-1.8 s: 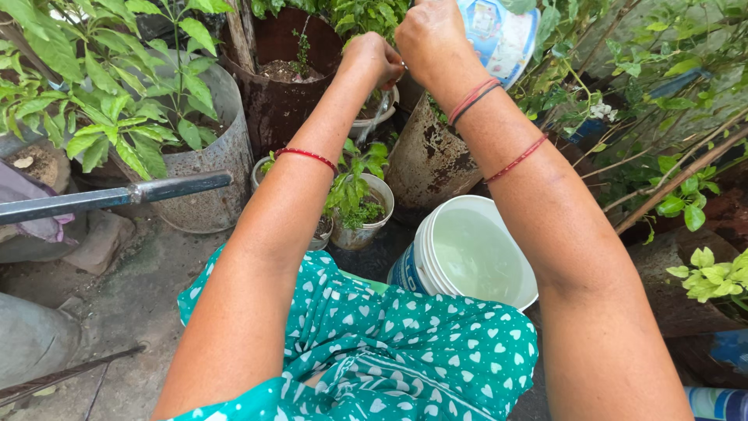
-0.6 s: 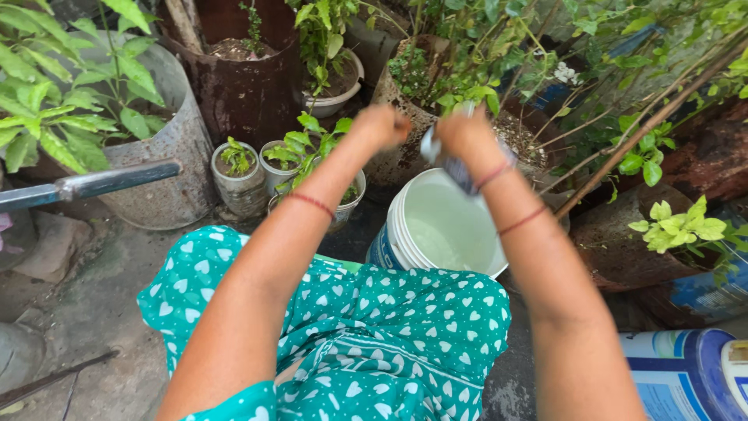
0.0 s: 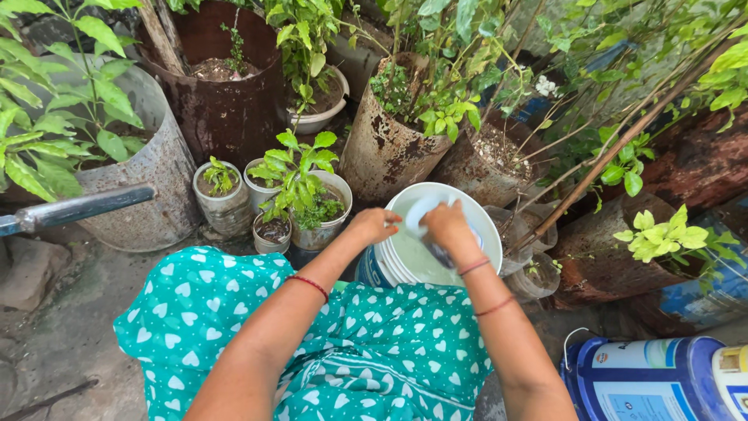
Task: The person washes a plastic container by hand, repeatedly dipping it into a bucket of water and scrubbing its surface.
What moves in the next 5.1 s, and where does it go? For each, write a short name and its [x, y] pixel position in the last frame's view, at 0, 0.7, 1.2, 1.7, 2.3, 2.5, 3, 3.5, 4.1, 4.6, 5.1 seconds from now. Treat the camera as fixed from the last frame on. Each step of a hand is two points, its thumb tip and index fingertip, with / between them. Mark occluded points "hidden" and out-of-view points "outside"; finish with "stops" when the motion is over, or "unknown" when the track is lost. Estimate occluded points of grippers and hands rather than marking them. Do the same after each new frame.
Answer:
small blue and white plastic container: [437, 229] [478, 135] [389, 197] [445, 228] [487, 168] [478, 103] [408, 202] [447, 227] [495, 207] [327, 136] [433, 225]
left hand: [396, 230]/[399, 220] [331, 110]/[352, 73] [370, 169]/[372, 156] [423, 220]/[422, 218] [471, 210]/[439, 127] [422, 164]/[402, 109] [394, 188]/[389, 174] [434, 229]/[427, 215] [473, 261]/[460, 175] [322, 113]/[299, 93] [429, 220]/[423, 203]
right hand: [428, 240]/[424, 227] [457, 135]/[487, 133] [392, 171]/[401, 159] [454, 201]/[453, 207] [470, 195]/[499, 197] [413, 70]/[436, 57] [418, 173]/[417, 164] [453, 199]/[459, 196] [490, 220]/[533, 234] [320, 106]/[322, 82] [439, 193]/[442, 191]

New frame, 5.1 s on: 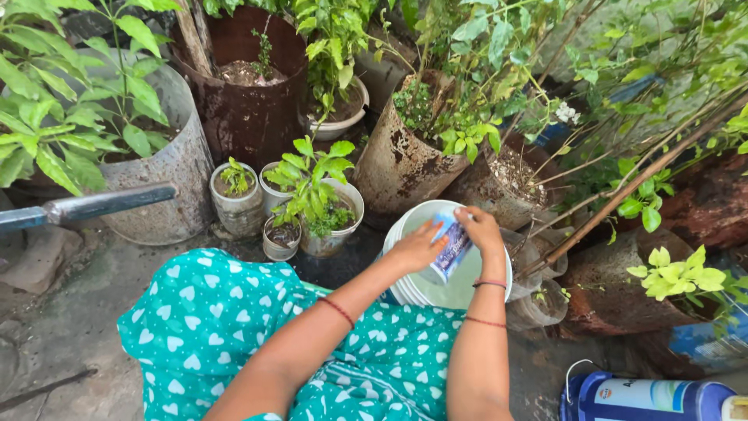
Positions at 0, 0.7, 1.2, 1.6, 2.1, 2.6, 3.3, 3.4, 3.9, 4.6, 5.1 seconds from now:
small blue and white plastic container: [450, 243] [473, 221] [571, 247] [447, 224] [452, 255] [470, 222] [448, 225] [451, 237] [442, 257] [466, 237] [279, 43]
left hand: [447, 239]/[441, 220] [444, 250]/[434, 225] [495, 289]/[508, 247] [423, 226]/[421, 212] [446, 253]/[442, 244] [447, 233]/[437, 201] [438, 228]/[426, 199] [434, 242]/[425, 218] [430, 254]/[421, 233] [469, 266]/[459, 193] outside
right hand: [458, 211]/[460, 209] [483, 201]/[493, 193] [534, 188]/[562, 184] [466, 196]/[473, 196] [455, 223]/[455, 231] [484, 199]/[495, 199] [459, 190]/[470, 193] [461, 211]/[469, 215] [453, 221]/[455, 233] [480, 241]/[511, 250] outside

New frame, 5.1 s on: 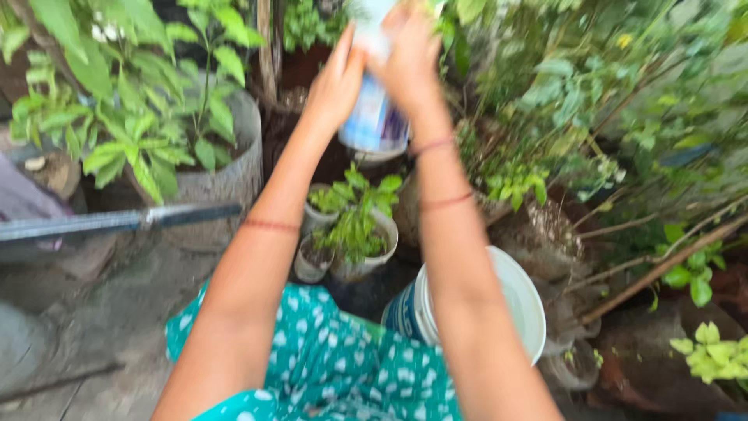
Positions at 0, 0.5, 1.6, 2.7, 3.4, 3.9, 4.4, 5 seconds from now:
small blue and white plastic container: [375, 94] [447, 250] [541, 308] [489, 294] [495, 315] [681, 342] [503, 298] [507, 324]
left hand: [362, 46]/[352, 17] [444, 225]/[437, 202] [535, 299]/[521, 258] [485, 278]/[482, 254] [492, 302]/[484, 282] [623, 359]/[633, 296] [504, 274]/[495, 250] [487, 297]/[476, 285]
right hand: [363, 46]/[388, 19] [456, 221]/[466, 218] [545, 283]/[565, 282] [491, 268]/[500, 260] [491, 294]/[495, 280] [654, 351]/[702, 377] [511, 264]/[516, 253] [484, 296]/[482, 292]

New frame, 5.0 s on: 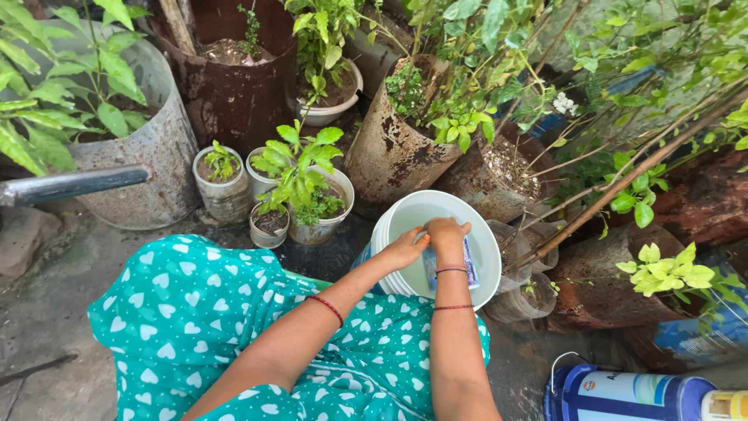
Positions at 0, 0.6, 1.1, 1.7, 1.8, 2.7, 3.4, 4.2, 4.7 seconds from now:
small blue and white plastic container: [451, 260] [459, 204] [353, 140] [435, 271] [432, 269] [574, 236] [441, 250] [468, 218] [543, 147]
left hand: [428, 236]/[420, 226] [440, 205]/[430, 162] [334, 116]/[325, 104] [432, 230]/[427, 222] [429, 233]/[431, 229] [550, 266]/[550, 183] [444, 229]/[427, 211] [450, 222]/[437, 183] [451, 206]/[445, 129]
right hand: [429, 236]/[428, 232] [457, 209]/[482, 214] [340, 99]/[347, 77] [426, 246]/[427, 235] [421, 246]/[424, 239] [572, 243]/[624, 263] [442, 216]/[453, 208] [469, 212]/[486, 211] [458, 58]/[497, 41]

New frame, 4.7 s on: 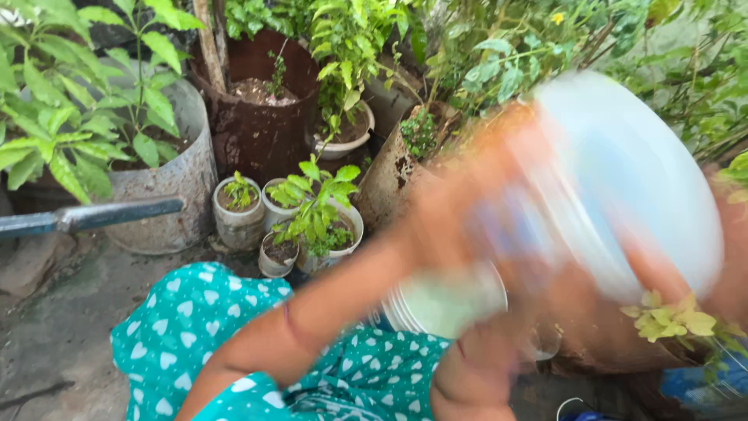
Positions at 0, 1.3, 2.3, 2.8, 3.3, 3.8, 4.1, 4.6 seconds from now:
small blue and white plastic container: [590, 199] [454, 242] [328, 177] [463, 296] [465, 235] [472, 141] [293, 145] [471, 287]
left hand: [507, 245]/[507, 179] [444, 239]/[434, 216] [290, 154]/[285, 138] [447, 260]/[439, 249] [430, 236]/[421, 216] [253, 94]/[218, 48] [200, 112]/[195, 102] [436, 250]/[433, 238]
right hand: [510, 118]/[545, 106] [448, 240]/[454, 230] [317, 178]/[333, 154] [436, 265]/[439, 264] [452, 234]/[471, 229] [398, 155]/[439, 150] [268, 156]/[285, 128] [444, 262]/[461, 248]

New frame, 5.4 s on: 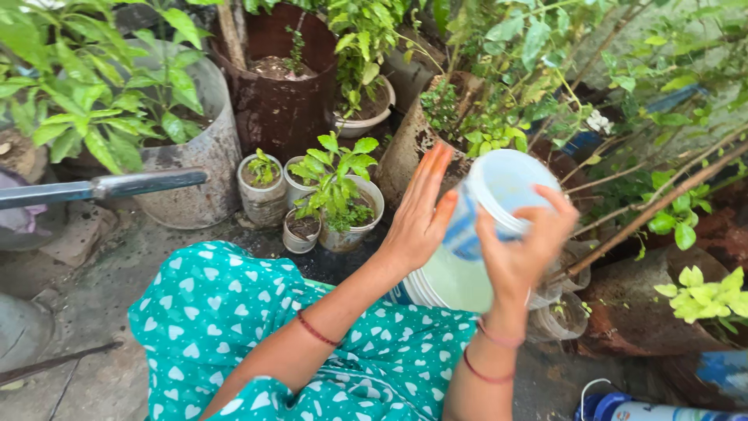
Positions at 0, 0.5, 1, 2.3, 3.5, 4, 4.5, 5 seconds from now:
small blue and white plastic container: [497, 206] [369, 242] [461, 235] [354, 215] [485, 191] [385, 227] [476, 267] [468, 253]
left hand: [453, 192]/[443, 147] [334, 187]/[342, 189] [383, 220]/[366, 194] [333, 176]/[329, 165] [338, 178]/[331, 168] [361, 195]/[358, 184] [464, 224]/[456, 218] [460, 227]/[453, 211]
right hand: [484, 210]/[516, 215] [342, 226]/[347, 201] [455, 214]/[470, 206] [341, 220]/[355, 212] [475, 203]/[494, 209] [378, 224]/[384, 208] [461, 235]/[466, 233] [463, 227]/[467, 217]

